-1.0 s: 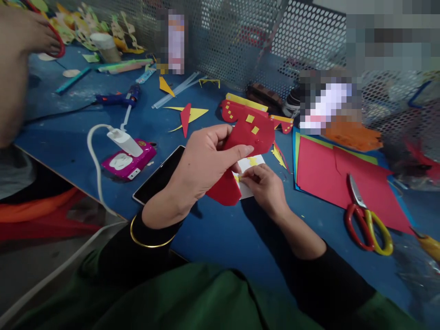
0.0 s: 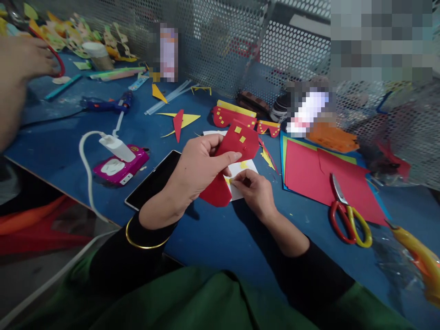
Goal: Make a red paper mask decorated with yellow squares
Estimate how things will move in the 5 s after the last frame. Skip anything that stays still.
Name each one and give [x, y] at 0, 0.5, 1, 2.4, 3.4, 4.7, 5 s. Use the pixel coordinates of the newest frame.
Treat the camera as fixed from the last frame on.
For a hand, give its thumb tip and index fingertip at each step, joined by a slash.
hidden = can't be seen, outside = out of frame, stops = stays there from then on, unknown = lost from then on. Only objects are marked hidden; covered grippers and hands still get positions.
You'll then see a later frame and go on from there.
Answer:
red paper mask cutout: [230, 159] [231, 161] [239, 168] [288, 199] [296, 200] [296, 198] [291, 199]
small yellow paper square: [229, 180] [232, 177] [278, 174] [329, 207] [325, 212] [337, 215] [331, 216]
left hand: [242, 154]/[237, 154] [241, 157]/[237, 158] [251, 164]/[251, 167] [290, 202]/[297, 205] [310, 206]/[305, 206] [305, 206]/[303, 202] [305, 205]/[297, 180]
right hand: [234, 181]/[235, 182] [235, 180]/[239, 175] [278, 173]/[281, 167] [324, 201]/[329, 196] [326, 209]/[325, 207] [334, 210]/[329, 210] [327, 210]/[324, 212]

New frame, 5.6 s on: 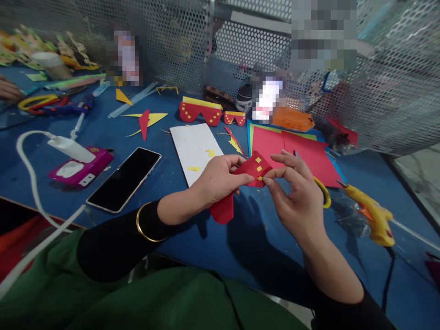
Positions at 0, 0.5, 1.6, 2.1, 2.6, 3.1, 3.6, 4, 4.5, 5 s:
small yellow paper square: [260, 179] [259, 178] [257, 176] [259, 180] [259, 182] [258, 182] [258, 177] [256, 170] [252, 173] [266, 167]
left hand: [255, 179]/[251, 176] [256, 179]/[252, 175] [256, 177]/[251, 173] [255, 181]/[251, 179] [256, 183]/[253, 180] [256, 182]/[252, 178] [257, 178]/[252, 174] [252, 170]/[251, 167] [256, 175]/[252, 167] [261, 160]/[254, 164]
right hand: [267, 178]/[266, 179] [266, 179]/[266, 179] [266, 175]/[279, 161] [259, 181]/[271, 162] [257, 181]/[269, 163] [258, 183]/[268, 163] [286, 170]/[288, 159] [264, 175]/[270, 164] [258, 179]/[265, 167] [273, 172]/[281, 160]

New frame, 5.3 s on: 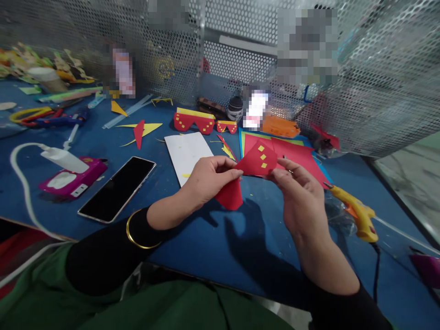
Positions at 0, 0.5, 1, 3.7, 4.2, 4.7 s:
red paper mask cutout: [243, 168] [248, 184] [264, 171] [246, 176] [242, 178] [243, 178]
yellow hot glue gun: [357, 210] [357, 210] [357, 210] [298, 191] [280, 201] [278, 200]
small yellow paper square: [264, 166] hidden hidden [248, 206] [242, 207] [239, 204]
left hand: [246, 171]/[241, 173] [247, 185]/[248, 184] [237, 155]/[238, 154] [236, 162]/[234, 149] stops
right hand: [276, 170]/[281, 160] [257, 181]/[254, 171] [280, 170]/[282, 162] [269, 209]/[260, 199] [254, 211]/[256, 197] unknown

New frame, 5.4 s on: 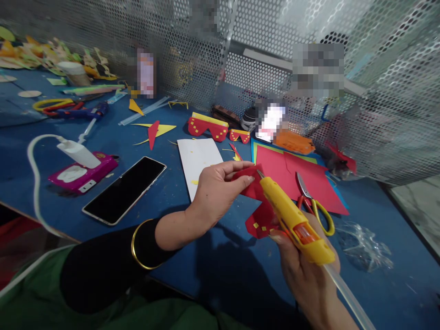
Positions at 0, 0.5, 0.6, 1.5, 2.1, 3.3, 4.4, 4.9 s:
red paper mask cutout: [261, 196] [261, 198] [261, 198] [262, 199] [262, 200] [264, 199] [253, 185] [238, 180]
yellow hot glue gun: [294, 221] [295, 221] [295, 221] [296, 222] [298, 223] hidden outside [410, 251]
small yellow paper square: [256, 225] [256, 227] [256, 227] [257, 229] [257, 229] [259, 230] [255, 219] [241, 214]
left hand: [257, 177]/[255, 164] [259, 178]/[256, 165] [258, 178]/[256, 165] [258, 178]/[256, 166] [258, 178]/[256, 165] [257, 177]/[254, 163] [242, 165]/[238, 153] [224, 161]/[219, 150]

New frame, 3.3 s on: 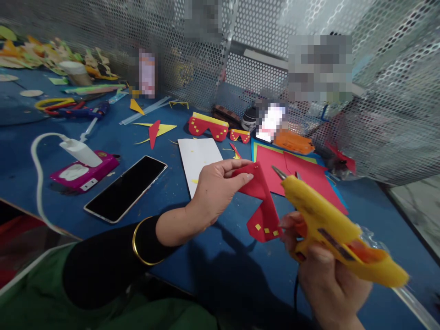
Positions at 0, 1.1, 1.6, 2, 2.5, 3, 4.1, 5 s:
red paper mask cutout: [264, 197] [253, 183] [238, 179] [209, 141] [189, 130] [194, 135] [198, 138] [197, 140]
yellow hot glue gun: hidden outside [396, 243] [372, 235] stops
small yellow paper square: [258, 227] [255, 217] [241, 212] [222, 168] [205, 153] [210, 158] [212, 163] [211, 163]
small yellow paper square: hidden hidden hidden hidden [197, 183] [197, 183] [197, 183] [200, 175]
left hand: [257, 175]/[254, 162] [242, 164]/[238, 152] [224, 159]/[220, 149] [181, 129]/[179, 121] [159, 124]/[157, 117] [161, 125]/[162, 120] [169, 129]/[170, 124] [171, 130]/[171, 125]

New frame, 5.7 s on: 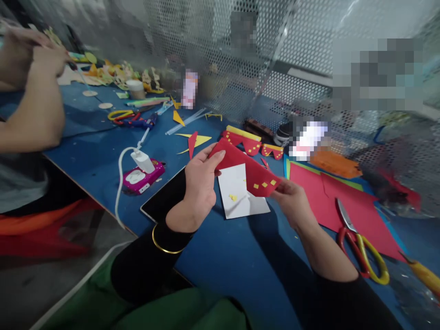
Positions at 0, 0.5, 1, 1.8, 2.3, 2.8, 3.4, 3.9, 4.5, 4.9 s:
red paper mask cutout: [246, 162] [295, 190] [301, 207] [315, 210] [307, 207] [309, 214] [313, 216] [310, 217] [308, 201] [321, 200]
small yellow paper square: [256, 186] [296, 221] [300, 235] [318, 244] [312, 235] [313, 247] [312, 247] [311, 247] [305, 229] [323, 235]
small yellow paper square: hidden hidden [311, 197] hidden hidden [299, 201] [305, 204] [305, 205] [296, 192] [295, 193]
left hand: [226, 151]/[222, 144] [277, 170]/[274, 158] [292, 189]/[289, 175] [294, 196]/[279, 190] [297, 199]/[297, 199] [298, 204]/[298, 202] [301, 204]/[303, 205] [299, 204]/[303, 205] [294, 190]/[292, 191] [287, 191]/[287, 193]
right hand: [260, 187]/[262, 180] [330, 192]/[335, 185] [304, 194]/[303, 188] [309, 194]/[310, 189] [309, 196]/[310, 189] [299, 198]/[302, 192] [307, 198]/[304, 200] [305, 198]/[304, 203] [320, 198]/[318, 202] [319, 197]/[319, 202]

